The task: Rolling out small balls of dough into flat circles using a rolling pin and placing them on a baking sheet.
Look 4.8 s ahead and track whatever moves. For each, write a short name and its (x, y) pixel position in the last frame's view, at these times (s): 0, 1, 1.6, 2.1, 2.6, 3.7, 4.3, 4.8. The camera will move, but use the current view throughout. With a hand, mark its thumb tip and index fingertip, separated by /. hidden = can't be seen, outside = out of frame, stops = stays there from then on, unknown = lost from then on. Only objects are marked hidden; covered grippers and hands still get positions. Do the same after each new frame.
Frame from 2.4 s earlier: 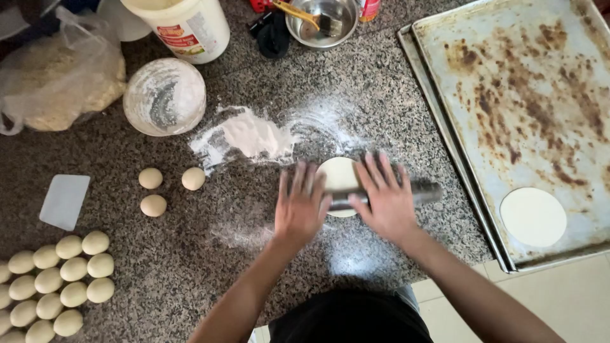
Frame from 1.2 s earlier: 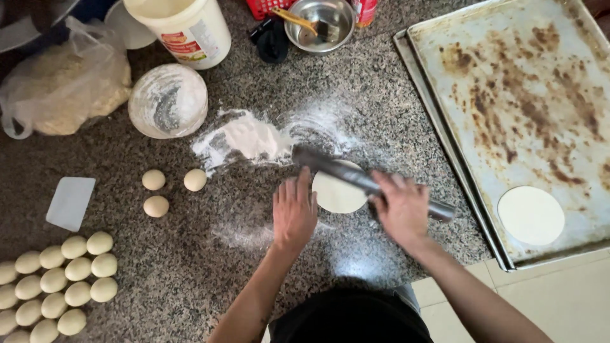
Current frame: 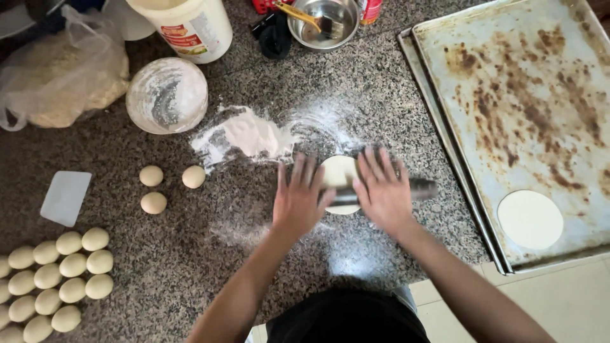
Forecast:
dark rolling pin: (357, 195) (301, 174) (306, 160) stops
flat dough circle: (340, 185) (350, 192) (449, 215) (562, 213) outside outside outside hidden
left hand: (334, 192)/(323, 166) (339, 186)/(337, 158) (439, 205)/(443, 196) (546, 193)/(531, 192) (597, 174)/(587, 164) (602, 212)/(605, 190) (399, 166)/(387, 148) (227, 191)/(213, 181)
right hand: (355, 180)/(357, 153) (358, 179)/(360, 172) (470, 192)/(438, 185) (585, 203)/(542, 201) outside outside (567, 164)/(586, 144) (379, 151)/(384, 117)

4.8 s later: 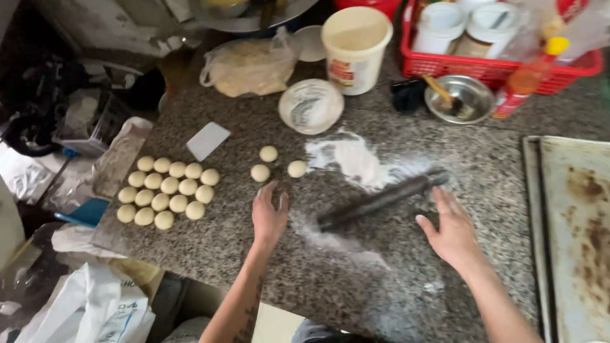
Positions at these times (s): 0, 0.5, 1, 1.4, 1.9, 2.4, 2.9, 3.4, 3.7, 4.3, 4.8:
dark rolling pin: (383, 200) (327, 201) (368, 212) (402, 221) (410, 225) (427, 226) (424, 227) (416, 226) (413, 223) stops
small round piece of dough: (296, 169) (252, 170) (280, 179) (306, 187) (351, 204) (327, 233) (355, 235) (346, 232) (337, 234) (339, 236) (346, 238)
left hand: (283, 192)/(275, 181) (265, 184)/(268, 171) (298, 178)/(289, 172) (323, 194)/(319, 183) (359, 207)/(360, 192) (316, 219)/(336, 223) (349, 219)/(362, 226) (350, 215)/(353, 226) (343, 211)/(350, 227) (343, 205)/(346, 231) (378, 225)/(370, 204)
right hand: (420, 214)/(435, 189) (348, 218)/(341, 195) (373, 230)/(390, 215) (397, 244)/(421, 252) (402, 245)/(423, 249) (410, 239)/(429, 237) (405, 242)/(427, 241) stops

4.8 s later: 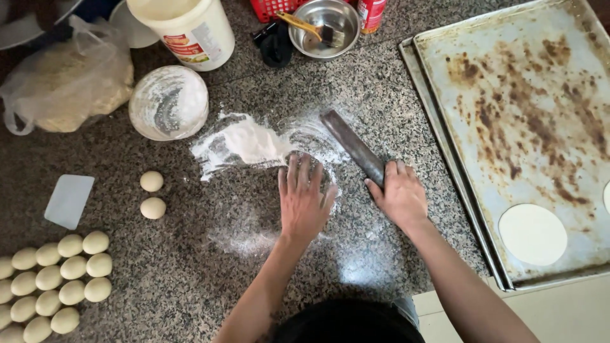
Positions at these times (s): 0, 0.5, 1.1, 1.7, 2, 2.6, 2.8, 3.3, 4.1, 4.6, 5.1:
dark rolling pin: (368, 162) (368, 159) (368, 163) (370, 163) (368, 164) (377, 174) (353, 191) (337, 176) (385, 180) (384, 182) (356, 213)
small round piece of dough: (310, 205) (318, 202) (321, 202) (324, 202) (326, 202) (329, 203) (330, 203) (322, 194) (330, 200) stops
left hand: (334, 183)/(320, 163) (277, 131)/(263, 117) (349, 175)/(336, 155) (315, 202)/(310, 201) (352, 168)/(336, 149) (354, 168)/(337, 148) (326, 188)/(316, 172) (307, 144)/(292, 122) (333, 194)/(326, 176) (347, 221)/(330, 192) (324, 212)/(313, 196)
right hand: (367, 185)/(387, 177) (368, 186)/(389, 179) (368, 187)/(388, 179) (369, 186)/(389, 179) (368, 186)/(388, 178) (368, 187)/(386, 175) (352, 208)/(354, 188) (318, 149)/(332, 126) (377, 193)/(385, 170) (376, 194)/(383, 172) (344, 219)/(347, 192)

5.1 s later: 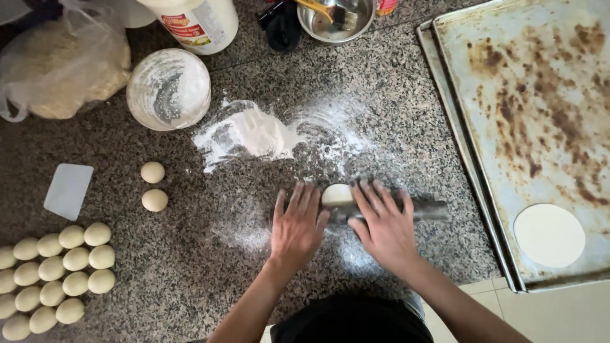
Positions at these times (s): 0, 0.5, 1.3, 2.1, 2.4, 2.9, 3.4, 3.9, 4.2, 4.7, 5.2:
dark rolling pin: (362, 212) (357, 189) (410, 178) (350, 172) (358, 198) (407, 189) (384, 186) (355, 178) (357, 185) (397, 198) (410, 180)
small round piece of dough: (338, 201) (337, 197) (357, 218) (335, 191) (337, 198) (343, 202) (343, 198) (336, 189) (337, 188) (343, 201) (355, 201)
left hand: (329, 212)/(317, 193) (328, 170)/(319, 146) (370, 212)/(362, 200) (316, 129)/(300, 102) (330, 196)/(323, 169) (338, 201)/(334, 176) (317, 200)/(313, 179) (322, 143)/(306, 118) (325, 163)/(314, 139) (324, 204)/(321, 177) (347, 204)/(340, 195)
right hand: (350, 218)/(353, 190) (337, 178)/(353, 146) (400, 194)/(412, 169) (334, 132)/(352, 106) (339, 199)/(351, 165) (402, 203)/(410, 180) (381, 201)/(381, 178) (338, 144)/(352, 119) (337, 170)/(357, 132) (389, 207)/(388, 185) (400, 192)/(408, 167)

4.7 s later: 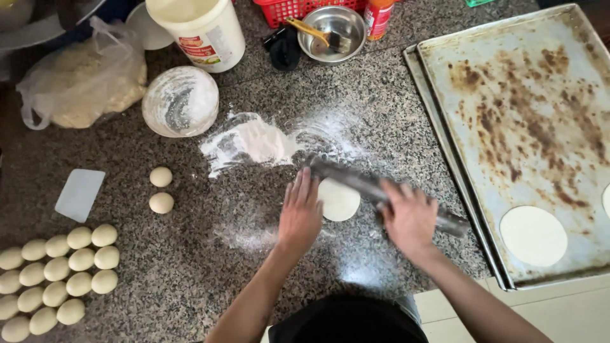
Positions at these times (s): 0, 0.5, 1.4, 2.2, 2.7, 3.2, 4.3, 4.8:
dark rolling pin: (387, 195) (398, 177) (347, 174) (410, 179) (360, 207) (345, 165) (413, 169) (353, 204)
small round piece of dough: (337, 198) (348, 198) (334, 185) (349, 202) (339, 195) (333, 186) (357, 204) (334, 187)
left hand: (320, 201)/(316, 177) (341, 199)/(335, 193) (314, 153)/(303, 134) (348, 188)/(336, 183) (320, 214)/(315, 190) (305, 122)/(294, 100) (372, 200)/(362, 194) (318, 213)/(309, 188)
right hand: (381, 204)/(379, 184) (390, 189)/(397, 166) (332, 154)/(346, 123) (401, 194)/(414, 171) (360, 221)/(353, 199) (329, 123)/(348, 101) (404, 185)/(416, 163) (352, 216)/(345, 193)

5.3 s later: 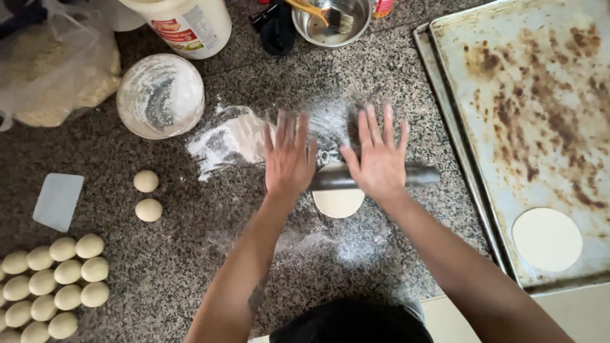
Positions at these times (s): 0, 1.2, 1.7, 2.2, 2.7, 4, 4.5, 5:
dark rolling pin: (356, 177) (404, 182) (367, 191) (370, 189) (372, 213) (361, 202) (362, 208) (419, 187)
small round piece of dough: (338, 191) (355, 200) (349, 191) (352, 190) (353, 193) (341, 193) (344, 196) (349, 198)
left hand: (316, 137)/(305, 110) (329, 212)/(319, 185) (334, 158)/(318, 131) (338, 168)/(327, 138) (332, 233)/(338, 203) (325, 183)/(310, 159) (327, 217)/(324, 187) (348, 184)/(339, 164)
right hand: (341, 145)/(362, 113) (393, 195)/(404, 169) (355, 166)/(368, 137) (361, 167)/(370, 141) (360, 227)/(362, 196) (350, 192)/(355, 168) (346, 216)/(358, 180) (412, 204)/(427, 180)

